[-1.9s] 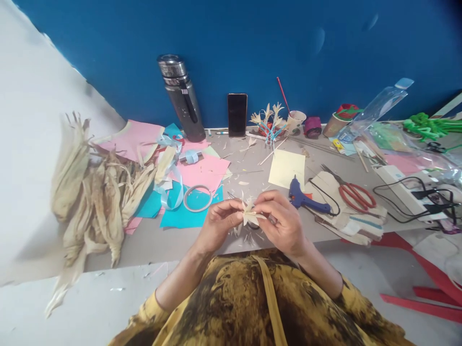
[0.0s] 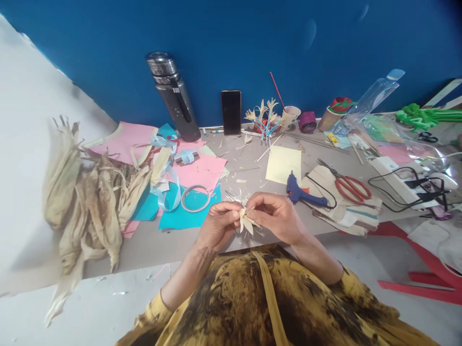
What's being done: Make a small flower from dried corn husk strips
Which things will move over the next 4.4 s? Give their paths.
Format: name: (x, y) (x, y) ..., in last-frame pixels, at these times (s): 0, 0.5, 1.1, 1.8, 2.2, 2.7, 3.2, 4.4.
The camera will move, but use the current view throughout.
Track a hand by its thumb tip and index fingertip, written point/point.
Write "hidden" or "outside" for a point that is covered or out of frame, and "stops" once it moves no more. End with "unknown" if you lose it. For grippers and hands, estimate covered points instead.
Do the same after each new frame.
small corn husk flower: (245, 220) (243, 218) (229, 197) (241, 199) (247, 201) (245, 205) (242, 206) (241, 193)
left hand: (240, 214)/(238, 212) (240, 211)/(238, 211) (231, 199)/(227, 202) (237, 203)/(234, 202) (243, 204)/(241, 203) (241, 201)/(242, 202) (239, 201)/(240, 203) (238, 199)/(234, 196)
right hand: (247, 213)/(248, 217) (243, 210)/(247, 215) (239, 203)/(239, 204) (244, 202)/(244, 203) (257, 190)/(248, 193) (248, 196)/(247, 202) (245, 196)/(245, 203) (238, 199)/(243, 200)

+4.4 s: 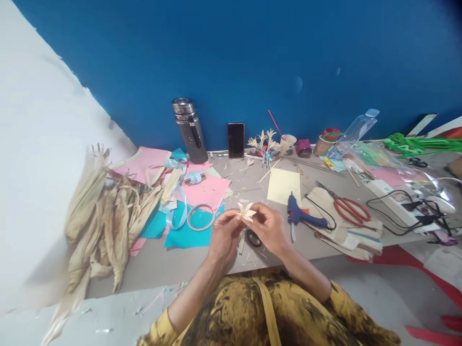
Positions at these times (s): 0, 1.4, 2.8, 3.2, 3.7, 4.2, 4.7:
small corn husk flower: (245, 211) (236, 192) (232, 180) (233, 178) (233, 181) (231, 179) (228, 175)
left hand: (243, 217)/(239, 214) (233, 197)/(233, 200) (235, 186)/(231, 191) (233, 184)/(231, 191) (229, 184)/(229, 186) (233, 184)/(230, 190) (230, 181)/(229, 188)
right hand: (242, 217)/(247, 218) (237, 199)/(239, 203) (221, 261)/(218, 262) (221, 266)/(226, 265) (221, 262)/(225, 260) (223, 247)/(226, 247) (224, 253)/(227, 252)

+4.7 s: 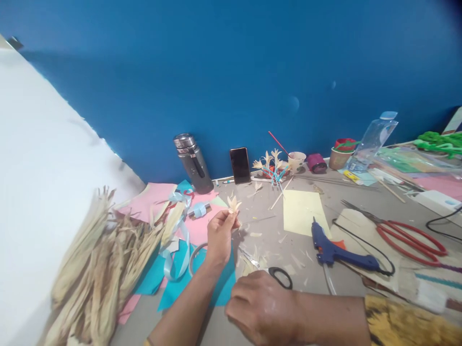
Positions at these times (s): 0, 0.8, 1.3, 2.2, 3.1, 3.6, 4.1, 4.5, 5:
small corn husk flower: (233, 205) (233, 207) (235, 211) (233, 210) (236, 216) (229, 208) (226, 207) (219, 207) (217, 204)
left hand: (235, 212)/(235, 220) (238, 215)/(236, 216) (239, 218)/(235, 217) (237, 218)/(236, 222) (241, 221)/(235, 220) (235, 219)/(230, 218) (230, 216)/(223, 217) (228, 215)/(223, 215) (225, 213)/(219, 212)
right hand: (236, 318)/(240, 317) (237, 320)/(241, 319) (235, 314)/(241, 317) (238, 316)/(243, 317) (237, 316)/(242, 319) (233, 314)/(239, 315) (232, 311)/(236, 310) (233, 324)/(231, 325) (282, 316)/(281, 332)

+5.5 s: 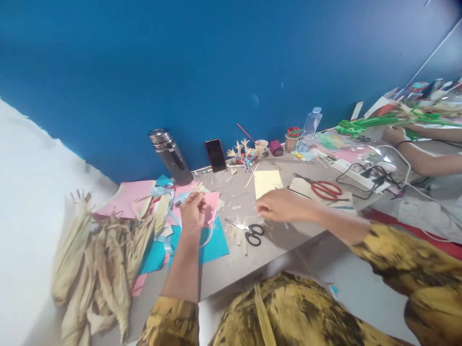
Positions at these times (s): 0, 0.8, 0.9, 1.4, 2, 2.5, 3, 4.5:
left hand: (206, 195)/(200, 197) (200, 191)/(194, 195) (200, 192)/(194, 195) (204, 193)/(199, 196) (204, 193)/(200, 194) (211, 195)/(207, 196) stops
right hand: (263, 216)/(264, 218) (232, 200)/(231, 194) (239, 197)/(238, 197) (241, 204)/(240, 206) (246, 197)/(245, 196) (291, 184)/(290, 182) (255, 194)/(255, 197) (222, 206)/(219, 209)

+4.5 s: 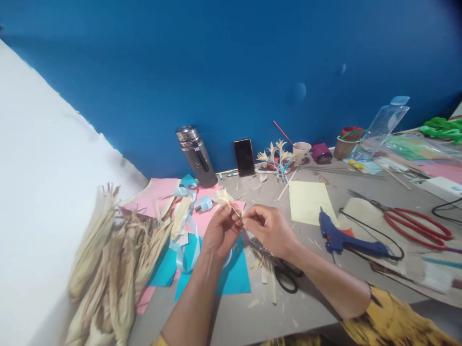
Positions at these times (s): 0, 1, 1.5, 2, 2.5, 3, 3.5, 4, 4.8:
small corn husk flower: (225, 198) (226, 198) (227, 198) (228, 199) (231, 199) (227, 197) (234, 201) (246, 204) (260, 210)
left hand: (233, 206)/(232, 208) (237, 208)/(234, 205) (236, 206)/(235, 209) (237, 206)/(238, 209) (237, 207)/(240, 207) (235, 205)/(234, 207) (249, 212)/(243, 214) (265, 220)/(258, 220) (272, 221)/(270, 219)
right hand: (247, 222)/(243, 226) (245, 220)/(242, 224) (245, 221)/(241, 225) (246, 219)/(242, 223) (247, 220)/(244, 224) (245, 222)/(242, 226) (295, 212)/(287, 214) (304, 220)/(296, 217) (313, 295)/(312, 312)

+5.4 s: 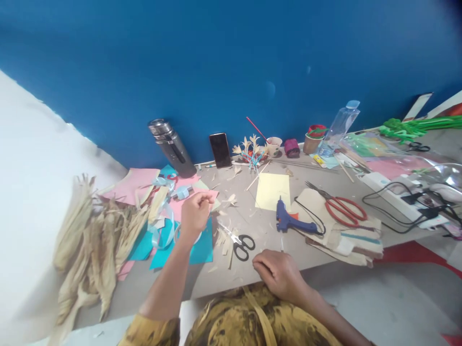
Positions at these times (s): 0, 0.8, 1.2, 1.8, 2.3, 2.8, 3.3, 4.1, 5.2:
small corn husk flower: (232, 200) (232, 200) (232, 200) (224, 228) (214, 219) (215, 223) (216, 223) (214, 234) (237, 195)
left hand: (210, 204)/(215, 199) (181, 232)/(177, 237) (188, 243)/(194, 243) (210, 236)/(211, 234) (206, 240)/(203, 246) (206, 239)/(205, 243) (209, 235)/(206, 239) (204, 241)/(204, 247) (171, 254)/(171, 257)
right hand: (257, 261)/(256, 271) (203, 229)/(202, 245) (198, 235)/(206, 239) (217, 233)/(221, 238) (216, 244)/(215, 249) (211, 250)/(214, 256) (213, 243)/(215, 244) (210, 248)/(210, 255) (245, 206)/(244, 210)

